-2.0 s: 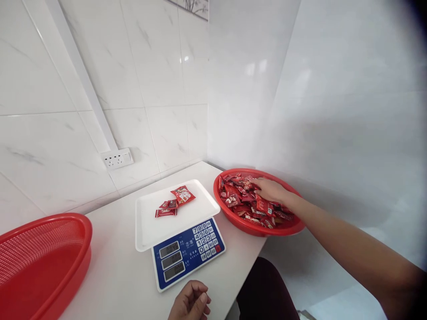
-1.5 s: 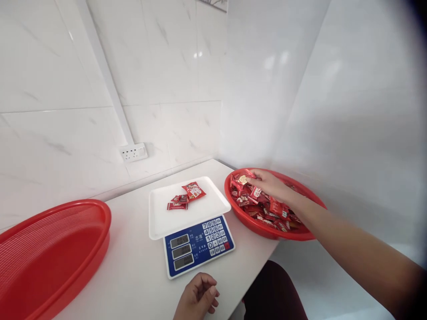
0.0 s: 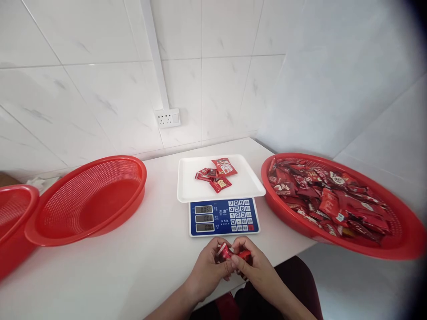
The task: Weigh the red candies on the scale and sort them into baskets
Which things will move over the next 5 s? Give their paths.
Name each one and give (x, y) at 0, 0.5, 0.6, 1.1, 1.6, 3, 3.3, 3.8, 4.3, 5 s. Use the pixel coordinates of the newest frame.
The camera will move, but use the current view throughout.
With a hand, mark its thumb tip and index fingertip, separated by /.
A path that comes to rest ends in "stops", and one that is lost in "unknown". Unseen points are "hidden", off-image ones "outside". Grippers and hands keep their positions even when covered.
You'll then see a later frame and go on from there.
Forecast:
small red and white candy: (205, 172) (205, 172) (205, 172) (205, 172) (205, 172) (205, 172) (203, 166) (180, 156) hidden hidden
red candy bar with white label: (225, 252) (239, 262) (245, 264) (254, 268) (254, 269) (251, 267) stops
red plastic mesh basket: (90, 200) (90, 200) (90, 200) (90, 200) (90, 200) (131, 182) stops
left hand: (240, 259)/(231, 252) (248, 282)/(244, 248) (242, 271)/(242, 245) (218, 179)/(219, 173) (229, 173)/(224, 159) (176, 182)/(173, 173) (204, 171)/(204, 166) (184, 159)/(182, 157) (205, 181)/(202, 178) (199, 170)/(197, 164)
right hand: (230, 255)/(234, 254) (240, 274)/(222, 247) (246, 270)/(227, 251) (252, 264)/(234, 249) (251, 263)/(233, 248) (250, 259)/(230, 247) stops

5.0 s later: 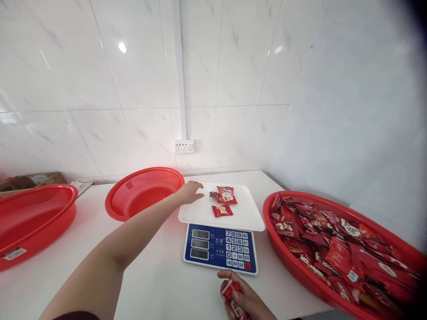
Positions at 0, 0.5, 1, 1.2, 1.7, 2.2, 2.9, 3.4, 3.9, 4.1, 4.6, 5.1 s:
large red cartoon snack packet: (227, 195) (227, 195) (227, 195) (227, 195) (227, 195) (233, 197) (208, 223) (209, 218) (198, 230) (198, 231) (199, 236) (202, 223)
red packet with yellow picture: (222, 211) (222, 211) (222, 211) (225, 210) (192, 201) (168, 195) stops
small dark red candy: (213, 195) (195, 180) hidden hidden hidden hidden hidden hidden hidden hidden hidden hidden
red candy bar with white label: (234, 300) (235, 301) (235, 301) (236, 300) (234, 297) (231, 291) (237, 286) (238, 240) (223, 257) (217, 260) (215, 262) (216, 256)
left hand: (203, 194)/(202, 188) (196, 187)/(195, 183) (222, 205)/(220, 200) (225, 213)/(225, 210) (183, 191)/(188, 184) (232, 200)/(235, 195) (205, 209)/(214, 210) (188, 208)/(205, 201) (192, 226)/(199, 207) (192, 223)/(199, 219) (196, 222)/(195, 224) (191, 220)/(197, 204)
right hand: (233, 291)/(219, 277) (234, 292)/(220, 278) (234, 291)/(221, 277) (235, 290)/(221, 276) (234, 291)/(219, 277) (233, 289)/(220, 275) (229, 256)/(219, 245) (226, 230)/(224, 212) (217, 232)/(204, 232) (203, 235)/(198, 238) (201, 234)/(205, 252) (212, 230)/(205, 228)

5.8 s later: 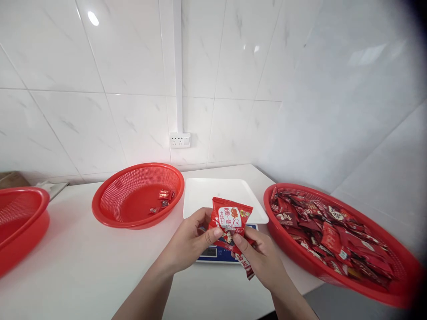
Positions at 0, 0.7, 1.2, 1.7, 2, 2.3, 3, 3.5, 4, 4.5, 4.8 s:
large red cartoon snack packet: (229, 223) (162, 200) stops
red candy bar with white label: (243, 261) (243, 250) (231, 222) (230, 221) (230, 232) (234, 226) (236, 229) (236, 231) (235, 235) (233, 229) (220, 198)
small orange-red candy: hidden hidden (242, 236) (251, 227) (259, 234) (266, 233) (264, 236) (265, 238) (265, 242) (258, 233) (240, 216)
left hand: (224, 230)/(225, 222) (197, 200)/(200, 192) (233, 223)/(235, 211) (234, 226)/(229, 210) (240, 235)/(234, 229) (222, 215)/(228, 226) (227, 222)/(227, 216) (226, 223)/(225, 213) (226, 225)/(228, 217) (222, 217)/(220, 207) (203, 203)/(199, 190)
right hand: (233, 234)/(222, 235) (242, 225)/(234, 224) (235, 234)/(233, 211) (245, 224)/(242, 208) (242, 226)/(242, 235) (248, 224)/(244, 228) (247, 222)/(247, 242) (246, 224)/(245, 244) (246, 228)/(250, 249) (243, 221)/(245, 240) (232, 191)/(229, 202)

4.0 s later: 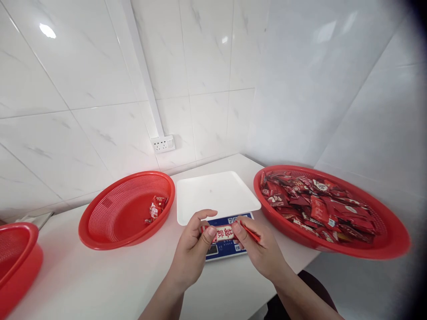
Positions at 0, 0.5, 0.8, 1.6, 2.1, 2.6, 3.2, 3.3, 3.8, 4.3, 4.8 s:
red candy bar with white label: (223, 233) (222, 226) (209, 196) (211, 184) stops
small orange-red candy: (252, 233) (246, 226) (228, 210) (209, 192) (214, 189) stops
flat red packet with gold print: hidden hidden hidden hidden hidden hidden (281, 187) (253, 184) (198, 207) (206, 194) (206, 196)
left hand: (214, 225)/(216, 216) (209, 217)/(208, 206) (188, 207)/(183, 194) (187, 208)/(185, 196) (193, 207)/(188, 196) (197, 208)/(191, 197) (197, 209)/(193, 197) (197, 210)/(193, 197) (187, 206)/(186, 195) (184, 206)/(184, 195) (191, 207)/(190, 195)
right hand: (233, 222)/(241, 242) (231, 215)/(237, 234) (219, 187)/(220, 198) (215, 196)/(207, 187) (292, 200)/(289, 182) (313, 213)/(307, 193) (295, 184)/(286, 187) (269, 180)/(261, 181) (201, 223)/(194, 213) (214, 209)/(209, 195) (294, 196)/(285, 185)

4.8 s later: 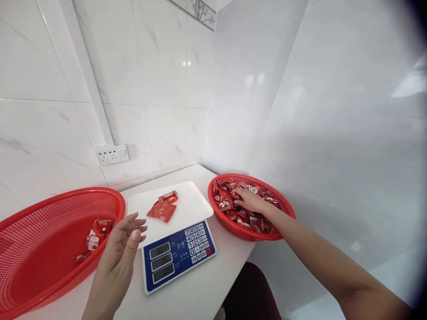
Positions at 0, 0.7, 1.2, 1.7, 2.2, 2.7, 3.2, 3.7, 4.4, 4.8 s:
red polka-dot candy packets: hidden hidden (238, 191) (241, 184) (244, 177) (188, 209) (182, 210) stops
left hand: (138, 229)/(139, 215) (143, 232)/(143, 216) (143, 234)/(143, 217) (148, 234)/(147, 219) (148, 233)/(148, 220) (140, 234)/(142, 220) (141, 236)/(142, 221) (139, 236)/(141, 221) (154, 233)/(155, 221) (152, 235)/(153, 223)

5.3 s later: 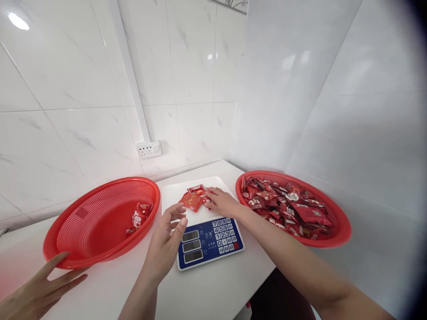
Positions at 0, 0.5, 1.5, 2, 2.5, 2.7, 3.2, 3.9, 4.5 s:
dark red packet with white lettering: hidden hidden (237, 227) (207, 230) (208, 242) (208, 244) (217, 240) (264, 213) (262, 211)
left hand: (185, 217)/(185, 208) (189, 217)/(188, 207) (205, 229)/(205, 218) (197, 220)/(198, 236) (199, 226)/(202, 245) (199, 228)/(202, 247) (210, 234)/(205, 255) (155, 210)/(161, 212) (167, 211)/(171, 212)
right hand: (205, 203)/(204, 195) (270, 205)/(262, 191) (245, 219)/(245, 223) (211, 229)/(211, 237) (208, 239)/(205, 250) (210, 241)/(206, 251) (212, 241)/(210, 239) (265, 212)/(264, 202) (266, 215)/(263, 209)

